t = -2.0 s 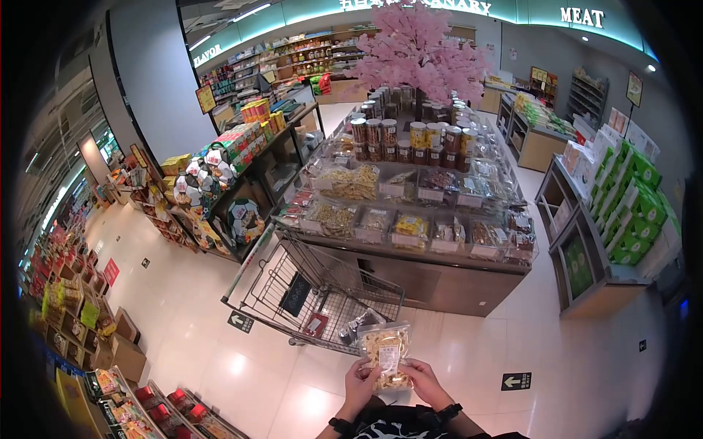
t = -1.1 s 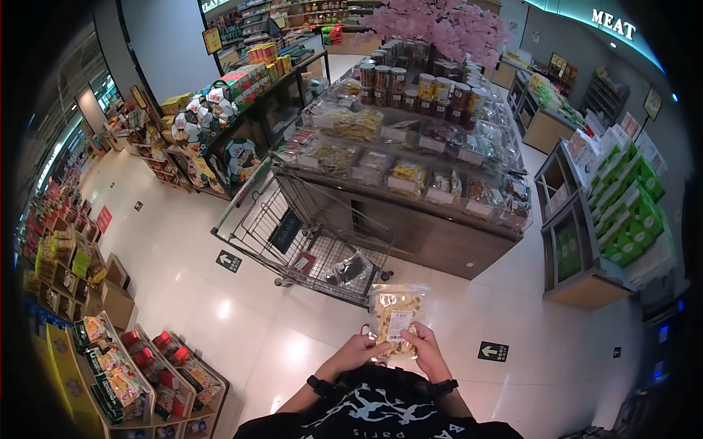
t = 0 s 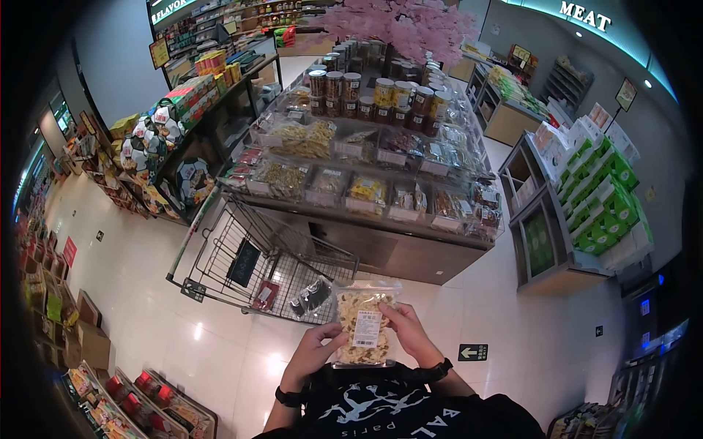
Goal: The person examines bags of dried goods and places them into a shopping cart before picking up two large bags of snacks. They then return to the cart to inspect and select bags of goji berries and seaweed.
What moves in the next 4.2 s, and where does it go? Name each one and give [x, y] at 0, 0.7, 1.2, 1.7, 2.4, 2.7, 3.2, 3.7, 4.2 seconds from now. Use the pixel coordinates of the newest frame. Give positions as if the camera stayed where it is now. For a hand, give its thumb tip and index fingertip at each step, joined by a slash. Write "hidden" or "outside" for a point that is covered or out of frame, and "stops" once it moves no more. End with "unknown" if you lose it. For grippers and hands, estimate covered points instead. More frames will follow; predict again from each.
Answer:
clear bag of pale dried slices: [366, 324] [357, 261] [323, 259] [334, 213] [358, 140] stops
left hand: [346, 336]/[346, 331] [355, 297]/[339, 270] [299, 250]/[310, 251] [312, 220]/[313, 218] [300, 230]/[295, 236] [289, 239]/[283, 250] [282, 251]/[280, 256] [236, 357]/[224, 353] [239, 394]/[225, 388]
right hand: [383, 307]/[375, 309] [353, 283]/[356, 277] [348, 252]/[349, 238] [349, 200]/[347, 198] [364, 133]/[366, 136] [353, 146]/[352, 147] [350, 173]/[347, 173] [336, 225]/[334, 225] [297, 247]/[296, 248]

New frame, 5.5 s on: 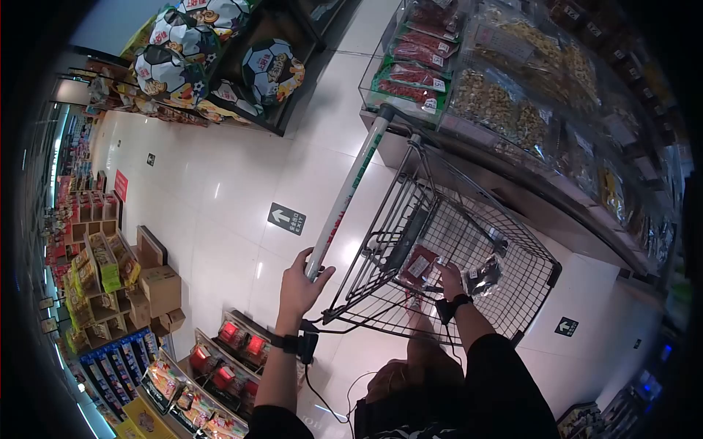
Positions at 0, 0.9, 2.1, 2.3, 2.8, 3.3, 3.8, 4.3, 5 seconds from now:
clear bag of goji berries: [421, 267] [428, 269] outside outside outside [260, 419] [203, 373] [200, 328] [200, 195]
clear bag of darker goji berries: hidden hidden hidden hidden outside [204, 426] [159, 382] [141, 312] [120, 199]
metal shopping cart: [439, 252] [438, 254] [452, 262] stops
left hand: [335, 271]/[314, 249] [315, 266]/[308, 261] outside outside outside outside/[212, 423] [173, 403]/[158, 375] [136, 318]/[129, 290] [112, 210]/[116, 188]
right hand: [435, 267]/[444, 262] [420, 279]/[432, 271] outside outside outside outside [163, 406]/[178, 393] [167, 411]/[144, 339] [139, 232]/[134, 178]

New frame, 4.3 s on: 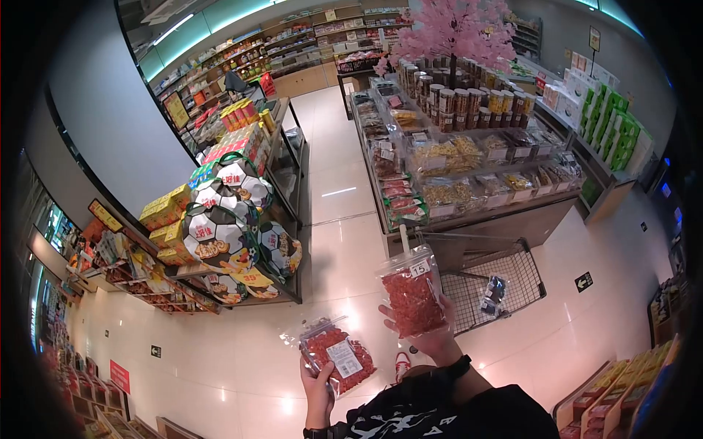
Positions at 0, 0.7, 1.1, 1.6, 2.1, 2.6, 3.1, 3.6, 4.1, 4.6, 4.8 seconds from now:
clear bag of goji berries: [413, 294] [348, 229] [287, 227] [289, 206] [317, 157] [337, 153] [322, 135] [330, 137] [363, 157] [377, 151] [381, 154]
clear bag of darker goji berries: [335, 356] [270, 296] [250, 279] [258, 258] [282, 210] [304, 189] [300, 162] [300, 153] [309, 149] stops
left hand: [331, 364]/[313, 348] [264, 302]/[256, 293] [245, 284]/[239, 274] [253, 262]/[250, 252] [277, 213]/[275, 206] [299, 190]/[299, 183] [296, 163]/[298, 157] [296, 153]/[297, 150] [305, 148]/[306, 144] stops
right hand: [443, 295]/[403, 285] [386, 238]/[353, 235] [319, 239]/[302, 235] [317, 220]/[302, 215] [332, 177]/[335, 174] [343, 174]/[351, 172] [326, 154]/[334, 153] [339, 155]/[344, 154] [372, 172]/[377, 175] [382, 167]/[389, 172] [386, 171]/[392, 173]

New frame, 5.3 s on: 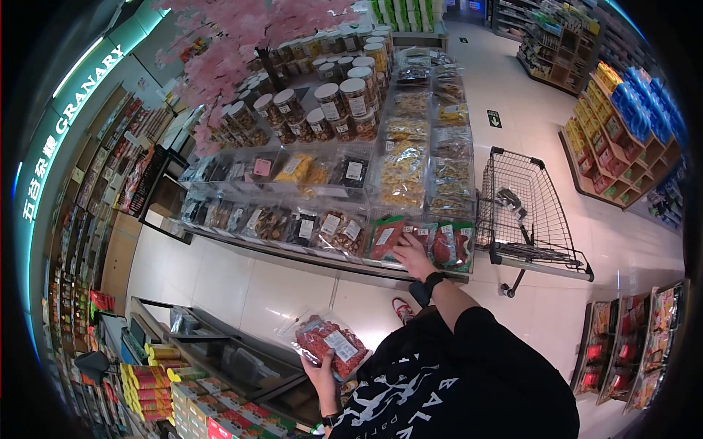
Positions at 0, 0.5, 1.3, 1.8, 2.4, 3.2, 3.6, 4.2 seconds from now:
clear bag of darker goji berries: [330, 344] [334, 338] [329, 304] [308, 322] [319, 320] [329, 324] [332, 325] [333, 331]
clear bag of goji berries: hidden hidden [377, 290] [418, 268] [419, 273] [421, 285] [423, 288] [426, 288]
left hand: [331, 352]/[309, 341] [335, 347]/[313, 337] [322, 317]/[320, 306] [322, 327]/[329, 324] [337, 328]/[351, 325] [347, 331]/[366, 328] stops
right hand: [396, 246]/[398, 232] [355, 285]/[349, 276] [386, 276]/[382, 274] [416, 258]/[378, 270] [418, 266]/[384, 271] [415, 276]/[383, 284] stops

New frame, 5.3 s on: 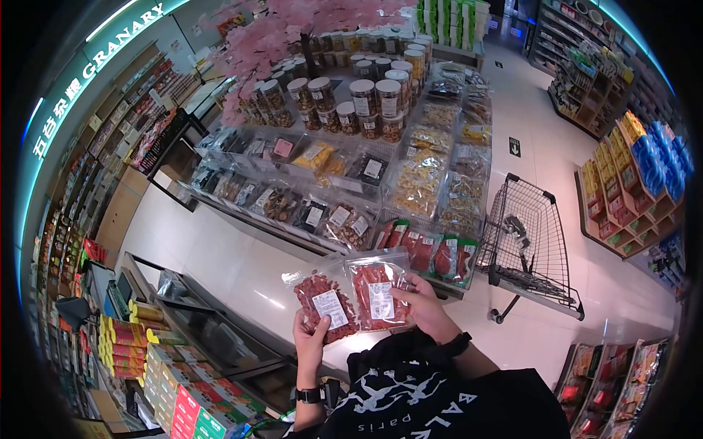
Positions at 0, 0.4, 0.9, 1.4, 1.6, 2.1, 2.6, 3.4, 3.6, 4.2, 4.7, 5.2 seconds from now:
clear bag of darker goji berries: [324, 303] [331, 305] [330, 309] [284, 326] [281, 328] [303, 327] [328, 330] [387, 306] [392, 285] [428, 255] stops
clear bag of goji berries: [380, 292] [383, 292] [387, 294] [419, 292] [428, 289] [432, 290] [435, 304] [406, 291] [410, 271] hidden hidden hidden
left hand: [325, 317]/[316, 307] [328, 318]/[321, 306] [314, 316]/[317, 313] [290, 319]/[303, 317] [299, 321]/[308, 320] [321, 329]/[343, 320] [338, 326]/[361, 320] [374, 307]/[368, 298] [384, 287]/[373, 278] [408, 253]/[400, 246] [386, 261]/[379, 255] [377, 290]/[369, 281]
right hand: [395, 290]/[393, 278] [400, 282]/[393, 280] [405, 280]/[399, 278] [423, 271]/[405, 270] [425, 278]/[396, 275] [433, 281]/[392, 283] [434, 294]/[406, 297] [413, 284]/[406, 282] [416, 263]/[407, 264] [443, 244]/[442, 244] [445, 247]/[451, 246] [422, 268]/[423, 260]

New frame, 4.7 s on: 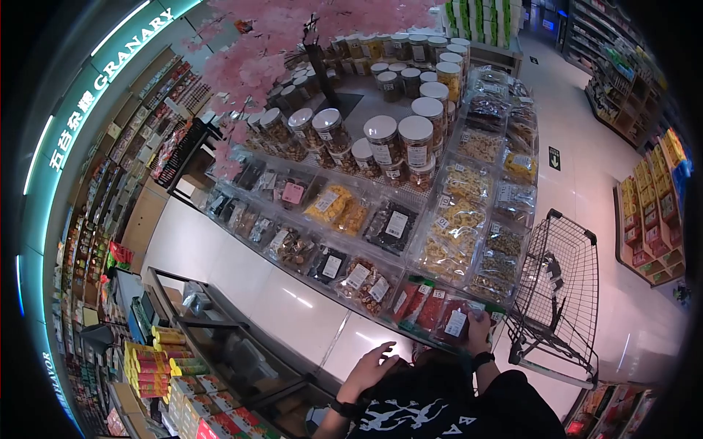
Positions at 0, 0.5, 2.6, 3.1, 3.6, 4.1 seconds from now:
metal shopping cart: [555, 296] [555, 296] [576, 324] [580, 330] [567, 351] [568, 372]
left hand: [398, 358]/[393, 344] [385, 387]/[379, 370] [512, 430]/[510, 413] [504, 423]/[501, 406] outside/[460, 438] outside
right hand: [471, 313]/[478, 309] [439, 349]/[443, 339] [585, 389]/[571, 393] [592, 396]/[582, 399] [552, 411]/[556, 402] [539, 426]/[538, 419]

